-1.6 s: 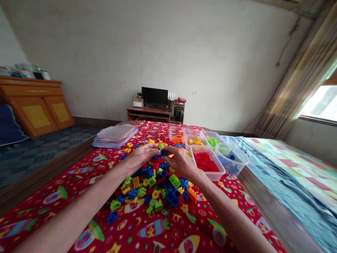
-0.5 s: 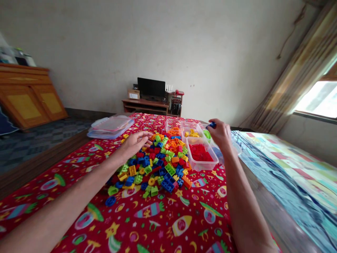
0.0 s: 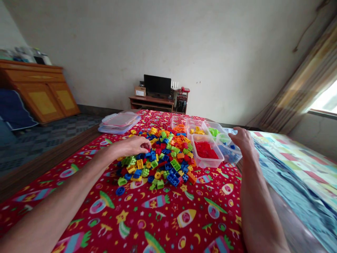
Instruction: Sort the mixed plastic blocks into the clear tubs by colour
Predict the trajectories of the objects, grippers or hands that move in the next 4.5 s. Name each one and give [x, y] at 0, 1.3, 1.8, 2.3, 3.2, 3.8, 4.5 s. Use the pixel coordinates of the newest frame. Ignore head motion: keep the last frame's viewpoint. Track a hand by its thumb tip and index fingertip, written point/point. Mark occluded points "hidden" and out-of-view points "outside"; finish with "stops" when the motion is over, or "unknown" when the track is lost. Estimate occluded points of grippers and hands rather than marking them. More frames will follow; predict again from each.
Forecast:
blue plastic blocks: hidden [153, 154] [162, 142] [171, 143] hidden hidden hidden
orange plastic block: [192, 177] [192, 177] [192, 177] [192, 177] [192, 177] [193, 172] [177, 187]
left hand: [147, 152]/[150, 150] [155, 160]/[157, 158] [165, 146]/[168, 137] [170, 144]/[168, 135] [156, 145]/[160, 138] [184, 183]/[192, 179] [160, 149]/[161, 146]
right hand: [230, 133]/[232, 129] [180, 142]/[179, 146] [163, 148]/[160, 141] [170, 145]/[169, 147] [220, 124]/[217, 122] [198, 129]/[194, 131] [184, 144]/[182, 149]

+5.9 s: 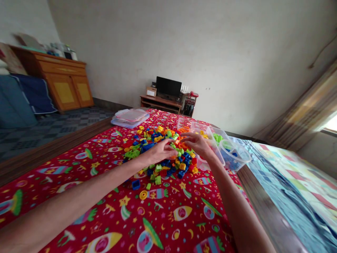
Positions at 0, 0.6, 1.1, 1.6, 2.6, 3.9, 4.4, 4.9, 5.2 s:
orange plastic blocks: hidden hidden hidden hidden [179, 138] [177, 140] [189, 122] hidden hidden
left hand: [179, 154]/[179, 143] [158, 131]/[161, 129] [140, 133]/[143, 132] [135, 132]/[137, 134] [156, 140]/[160, 138] [157, 141]/[162, 144] [156, 141]/[161, 144] [157, 141]/[162, 144] [156, 140]/[158, 139]
right hand: [184, 143]/[178, 137] [186, 143]/[182, 140] [189, 116]/[189, 115] [185, 133]/[182, 137] [180, 141]/[177, 132] [175, 141]/[174, 135] [190, 117]/[191, 115] [177, 140]/[173, 138] [170, 145]/[165, 145]

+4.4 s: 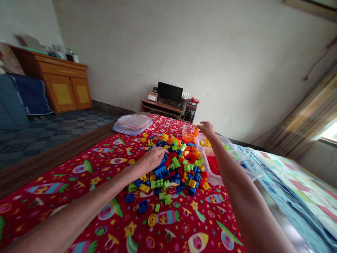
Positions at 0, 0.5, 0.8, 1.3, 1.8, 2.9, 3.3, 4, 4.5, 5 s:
long blue plastic block: [160, 170] [160, 170] [160, 170] [160, 170] [166, 166] [243, 145] hidden hidden hidden hidden
blue plastic blocks: hidden hidden hidden hidden hidden hidden hidden [158, 163] [162, 155] [161, 150]
left hand: [164, 152]/[168, 155] [165, 152]/[169, 154] [164, 151]/[166, 150] [160, 149]/[163, 141] [164, 145]/[164, 140] [165, 147]/[166, 146] [157, 159]/[160, 155] [155, 167]/[158, 166] [164, 157]/[169, 152] [169, 154]/[171, 147]
right hand: [198, 126]/[198, 123] [186, 151]/[182, 149] [180, 157]/[175, 157] [172, 162]/[167, 162] [168, 164]/[165, 158] [242, 147]/[240, 143] [237, 144]/[234, 142] [167, 177]/[162, 177] [180, 163]/[170, 161] [179, 155]/[174, 154]

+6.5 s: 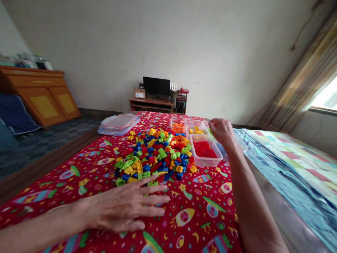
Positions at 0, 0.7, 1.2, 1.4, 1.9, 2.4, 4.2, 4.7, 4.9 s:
green plastic blocks: hidden hidden hidden hidden [173, 152] [172, 145] hidden hidden hidden
left hand: [146, 226]/[170, 216] [161, 154]/[168, 150] [154, 136]/[156, 136] [150, 139]/[153, 138] [159, 150]/[163, 147] [156, 142]/[159, 143] [156, 139]/[161, 138] [151, 137]/[154, 137] [151, 143]/[154, 140]
right hand: [211, 123]/[208, 125] [194, 133]/[193, 138] [180, 143]/[179, 147] [178, 145]/[176, 148] [174, 155]/[171, 154] [171, 145]/[171, 145] [210, 119]/[211, 121] [191, 122]/[189, 124] [182, 126]/[180, 131]

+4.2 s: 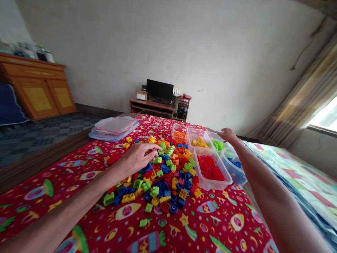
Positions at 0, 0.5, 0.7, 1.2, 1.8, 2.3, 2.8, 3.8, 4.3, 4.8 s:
red plastic blocks: hidden hidden hidden hidden hidden hidden hidden hidden [173, 159] [165, 162]
left hand: [157, 153]/[162, 152] [151, 149]/[155, 148] [150, 157]/[154, 152] [149, 161]/[154, 160] [152, 166]/[158, 158] [151, 163]/[158, 158] [151, 166]/[154, 165] [145, 172]/[147, 172] [151, 170]/[153, 168] [160, 165]/[166, 157]
right hand: [216, 132]/[217, 133] [198, 135]/[195, 137] [189, 141]/[186, 145] [178, 149]/[175, 154] [167, 173]/[164, 171] [164, 173]/[163, 174] [178, 162]/[173, 157] [180, 162]/[174, 161] [177, 163]/[172, 162] [169, 164]/[161, 155]

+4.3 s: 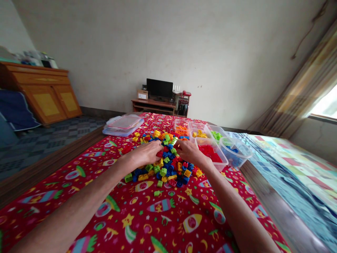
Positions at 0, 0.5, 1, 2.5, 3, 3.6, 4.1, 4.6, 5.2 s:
red plastic blocks: [176, 147] [170, 149] [172, 147] [177, 142] [209, 142] hidden hidden hidden hidden
left hand: [159, 156]/[160, 155] [166, 152]/[171, 145] [170, 155]/[169, 146] [172, 140]/[170, 139] [160, 141]/[162, 142] [163, 145]/[167, 146] [166, 148]/[171, 146] [167, 150]/[172, 145] [168, 151]/[173, 147]
right hand: [180, 150]/[176, 150] [174, 150]/[166, 144] [173, 148]/[168, 148] [178, 143]/[174, 143] [210, 141]/[207, 139] [180, 150]/[175, 145] [180, 143]/[175, 137] [175, 148]/[173, 142] [178, 148]/[175, 140]

